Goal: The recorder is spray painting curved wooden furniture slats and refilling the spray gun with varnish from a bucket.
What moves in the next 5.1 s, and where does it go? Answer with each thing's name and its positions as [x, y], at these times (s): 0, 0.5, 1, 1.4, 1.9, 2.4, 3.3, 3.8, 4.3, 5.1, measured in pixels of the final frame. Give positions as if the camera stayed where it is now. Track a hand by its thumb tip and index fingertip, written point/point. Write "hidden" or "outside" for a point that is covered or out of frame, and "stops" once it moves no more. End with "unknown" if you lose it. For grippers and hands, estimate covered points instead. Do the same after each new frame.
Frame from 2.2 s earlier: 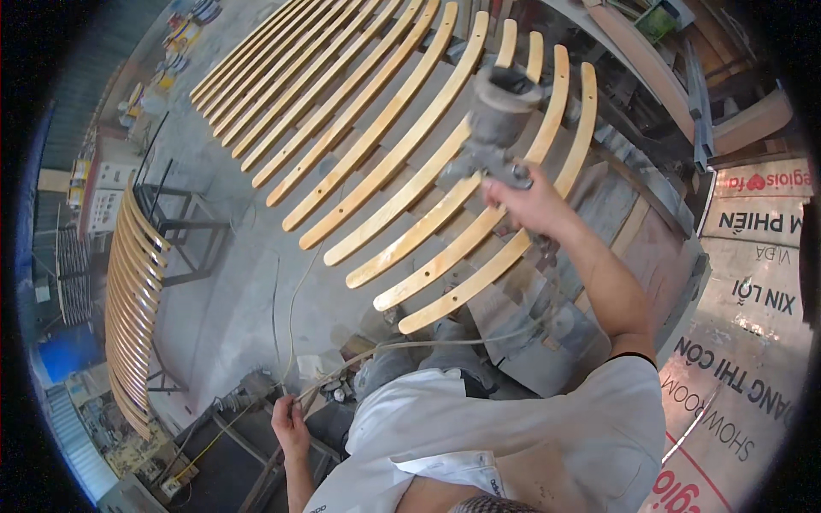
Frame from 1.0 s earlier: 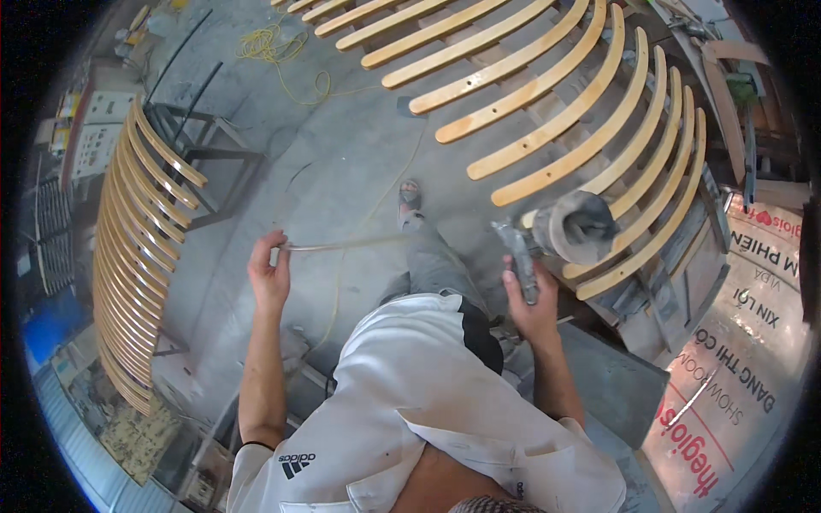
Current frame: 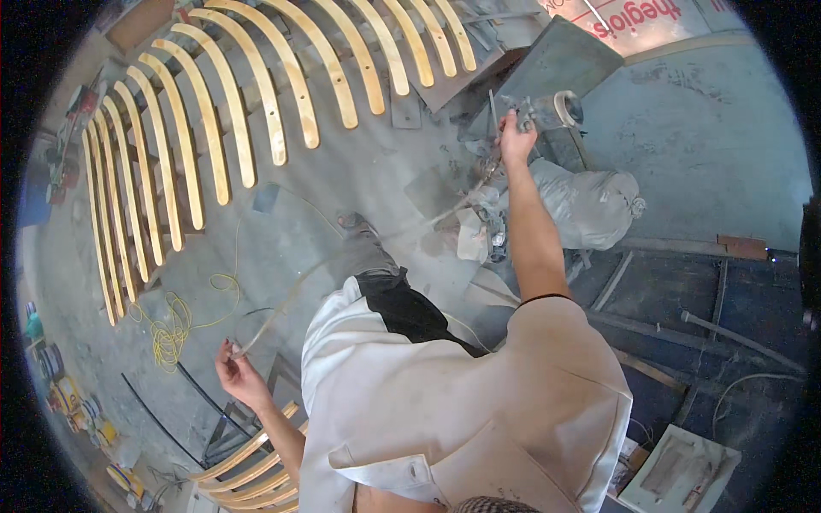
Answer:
metal spray gun with cup: [539, 115] [511, 105] [470, 117] [233, 158] [87, 182] [39, 234] hidden hidden hidden hidden
translucent air hose: [353, 250] [302, 246] [194, 251] [142, 317] [84, 347] [62, 354] [71, 362] [97, 366] [70, 389] hidden
left hand: [235, 349]/[233, 349] [212, 358]/[209, 357] [173, 334]/[167, 333] [145, 338]/[142, 343] [91, 376]/[89, 379] [66, 380]/[64, 380] [69, 406]/[69, 405] [113, 415]/[116, 419] [120, 452]/[123, 455] unknown
right hand: [506, 111]/[504, 117] [483, 103]/[485, 105] [431, 123]/[437, 131] [238, 193]/[252, 191] [100, 218]/[108, 204] [43, 266]/[53, 239] unknown

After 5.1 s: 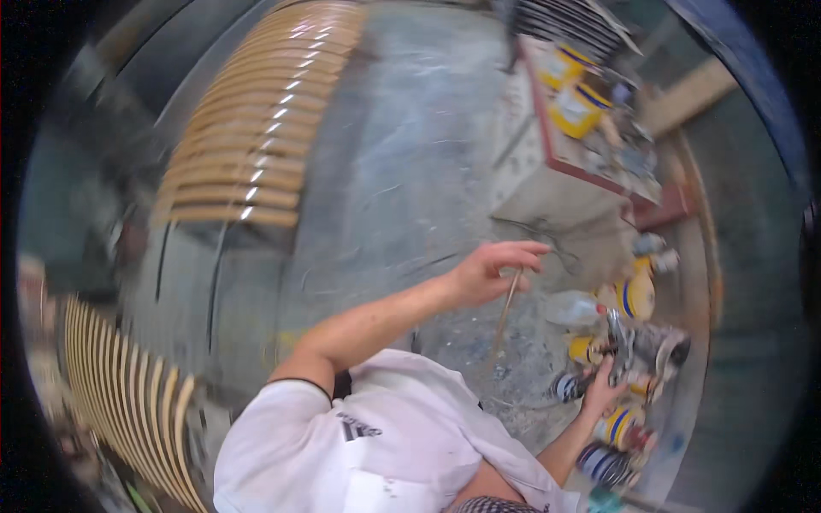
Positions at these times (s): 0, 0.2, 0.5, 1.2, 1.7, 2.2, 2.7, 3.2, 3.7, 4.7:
metal spray gun with cup: [638, 348] [654, 340] [633, 278] [582, 165] [551, 162] [534, 136] [538, 120] [529, 126] [522, 134] [516, 141]
translucent air hose: [500, 333] [523, 309] hidden hidden hidden [462, 176] stops
open yellow varnish bucket: [577, 110] [577, 110] [577, 110] [591, 106] [595, 119] [604, 126] [597, 115] [586, 110] [581, 109] [578, 107]
left hand: [525, 283]/[534, 267] [587, 267]/[604, 251] [506, 184]/[530, 174] [597, 72]/[593, 75] [612, 95]/[608, 99] [618, 97]/[616, 103] [609, 87]/[611, 93] [590, 79]/[600, 87] [579, 82]/[592, 87] [570, 84]/[584, 87]
right hand: [611, 362]/[617, 362] [627, 339]/[631, 336] [601, 282]/[609, 283] [561, 159]/[567, 164] [531, 134]/[535, 146] [508, 112]/[511, 122] [512, 104]/[517, 114] [504, 109]/[508, 118] [495, 118]/[501, 126] [489, 126]/[494, 134]

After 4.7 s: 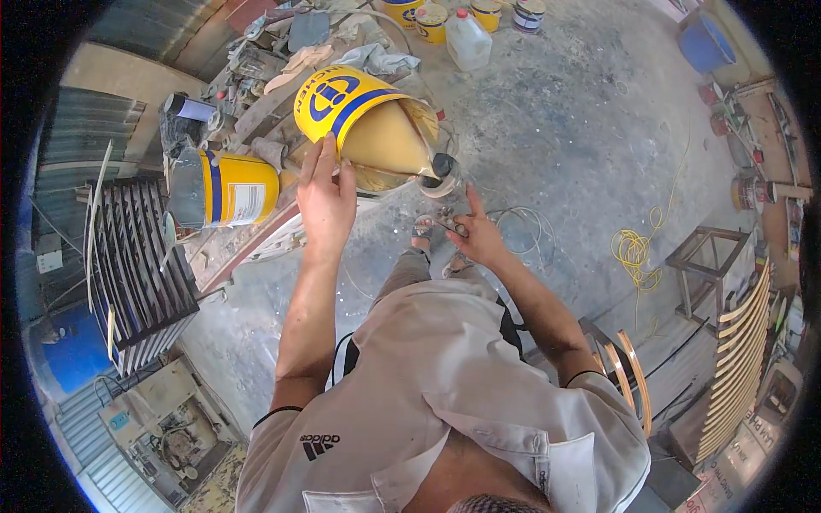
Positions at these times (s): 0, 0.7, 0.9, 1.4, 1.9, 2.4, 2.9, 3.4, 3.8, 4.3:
metal spray gun with cup: [441, 192] [441, 192] [441, 192] [441, 194] [441, 195] [439, 189] [407, 150] [508, 164] [590, 162] [685, 144]
open yellow varnish bucket: [366, 128] [367, 127] [368, 127] [369, 127] [369, 126] [358, 121] [311, 91] [313, 103] [305, 108] hidden
left hand: [345, 161]/[331, 135] [351, 164]/[337, 135] [354, 164]/[339, 137] [357, 167]/[343, 138] [359, 168]/[342, 140] [326, 154]/[314, 126] [256, 109]/[267, 97] [256, 107]/[269, 98] [202, 91]/[196, 90] outside
right hand: [452, 237]/[455, 225] [453, 236]/[457, 224] [454, 236]/[457, 225] [452, 236]/[456, 227] [453, 238]/[455, 227] [448, 234]/[453, 224] [412, 197]/[419, 188] [484, 198]/[494, 193] [555, 184]/[569, 182] [663, 142]/[663, 152]

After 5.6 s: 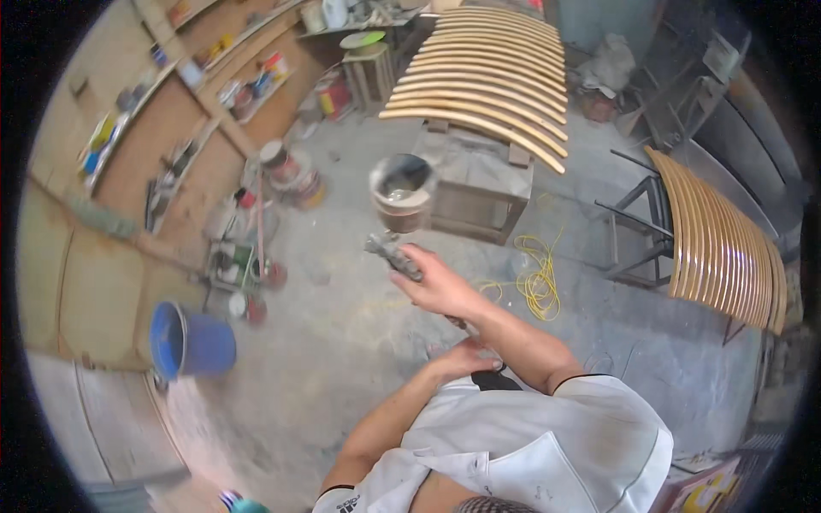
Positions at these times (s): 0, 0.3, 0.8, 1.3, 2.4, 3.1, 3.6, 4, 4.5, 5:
metal spray gun with cup: [399, 215] [313, 51] outside [383, 8] outside [459, 3] [467, 2] [465, 1] [507, 5] [497, 3]
translucent air hose: [472, 336] [441, 261] [401, 191] [345, 123] [401, 69] [406, 45] [413, 40] [398, 22] [424, 21] [420, 18]
left hand: [498, 368]/[493, 334] [394, 279]/[394, 279] [279, 147]/[283, 151] [291, 79]/[291, 82] [374, 14]/[377, 12] outside outside outside outside outside
right hand: [402, 283]/[402, 260] [305, 92]/[308, 80] outside [366, 20]/[371, 19] [436, 1]/[439, 3] [445, 6]/[448, 7] [453, 6]/[455, 7] [454, 4]/[457, 5] [496, 7]/[497, 10] [484, 5]/[487, 7]

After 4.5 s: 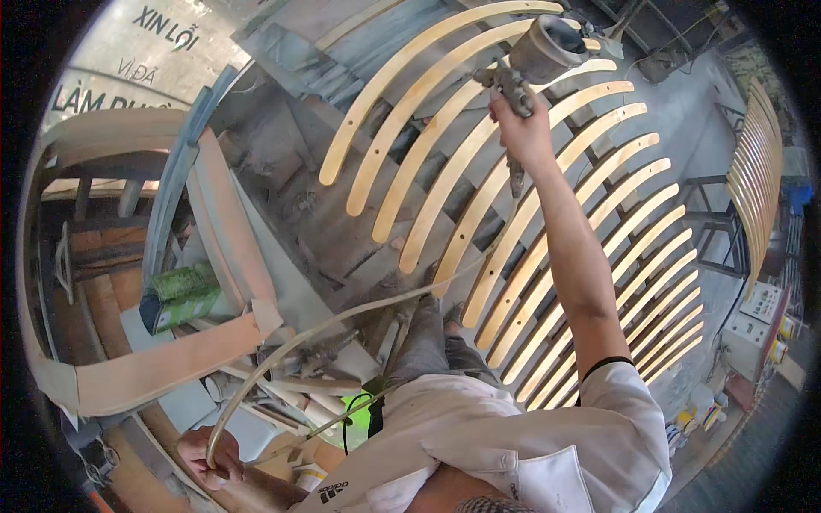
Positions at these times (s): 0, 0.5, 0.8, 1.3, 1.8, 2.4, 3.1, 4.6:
metal spray gun with cup: [529, 71] [516, 96] [445, 172] [541, 68] [601, 36] [626, 36] [504, 86] [601, 67]
translucent air hose: [353, 312] [351, 330] [367, 392] [362, 278] [411, 207] [466, 158] [374, 323] [431, 229]
left hand: [222, 479]/[211, 442] [233, 490]/[234, 465] outside/[248, 497] [207, 436]/[218, 415] [190, 355]/[216, 333] [248, 356]/[249, 288] [275, 477]/[267, 432] [242, 377]/[226, 319]
right hand: [494, 98]/[497, 102] [483, 140]/[486, 133] [436, 231]/[438, 220] [507, 100]/[509, 91] [569, 41]/[570, 43] [599, 30]/[601, 35] [482, 139]/[484, 138] [570, 79]/[571, 80]

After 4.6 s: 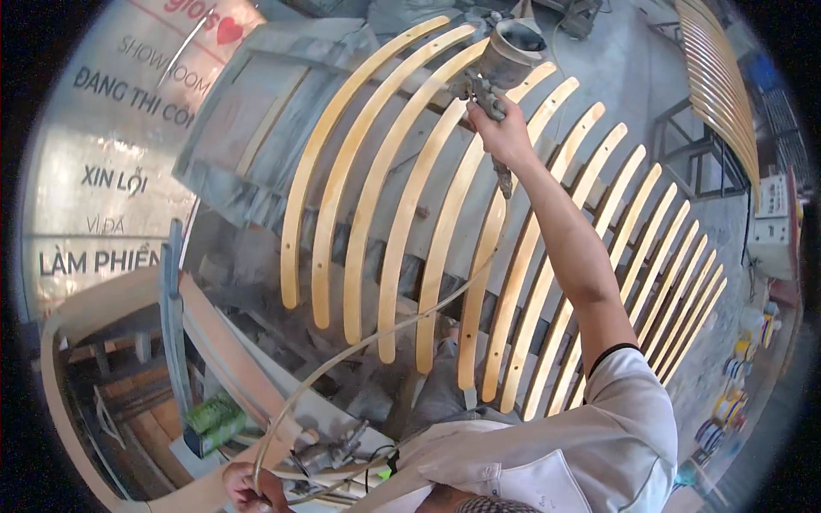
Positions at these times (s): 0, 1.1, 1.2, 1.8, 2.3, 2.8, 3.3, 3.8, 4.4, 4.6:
metal spray gun with cup: [498, 73] [509, 106] [491, 135] [434, 334] [473, 301] [525, 151] [557, 67] [567, 63] [473, 307] [459, 363]
translucent air hose: [378, 336] [391, 383] [388, 413] outside [425, 502] [408, 413] [426, 315] [429, 333] [419, 505] outside
left hand: [264, 497]/[238, 462] outside/[288, 505] outside outside outside outside [304, 511]/[286, 462] outside/[295, 472] outside outside
right hand: [469, 107]/[473, 104] [480, 145]/[483, 145] [467, 183]/[470, 180] [446, 382]/[446, 369] [470, 349]/[469, 339] [495, 191]/[497, 193] [529, 84]/[531, 84] [534, 88]/[537, 90] [465, 355]/[468, 346] [458, 401]/[458, 390]

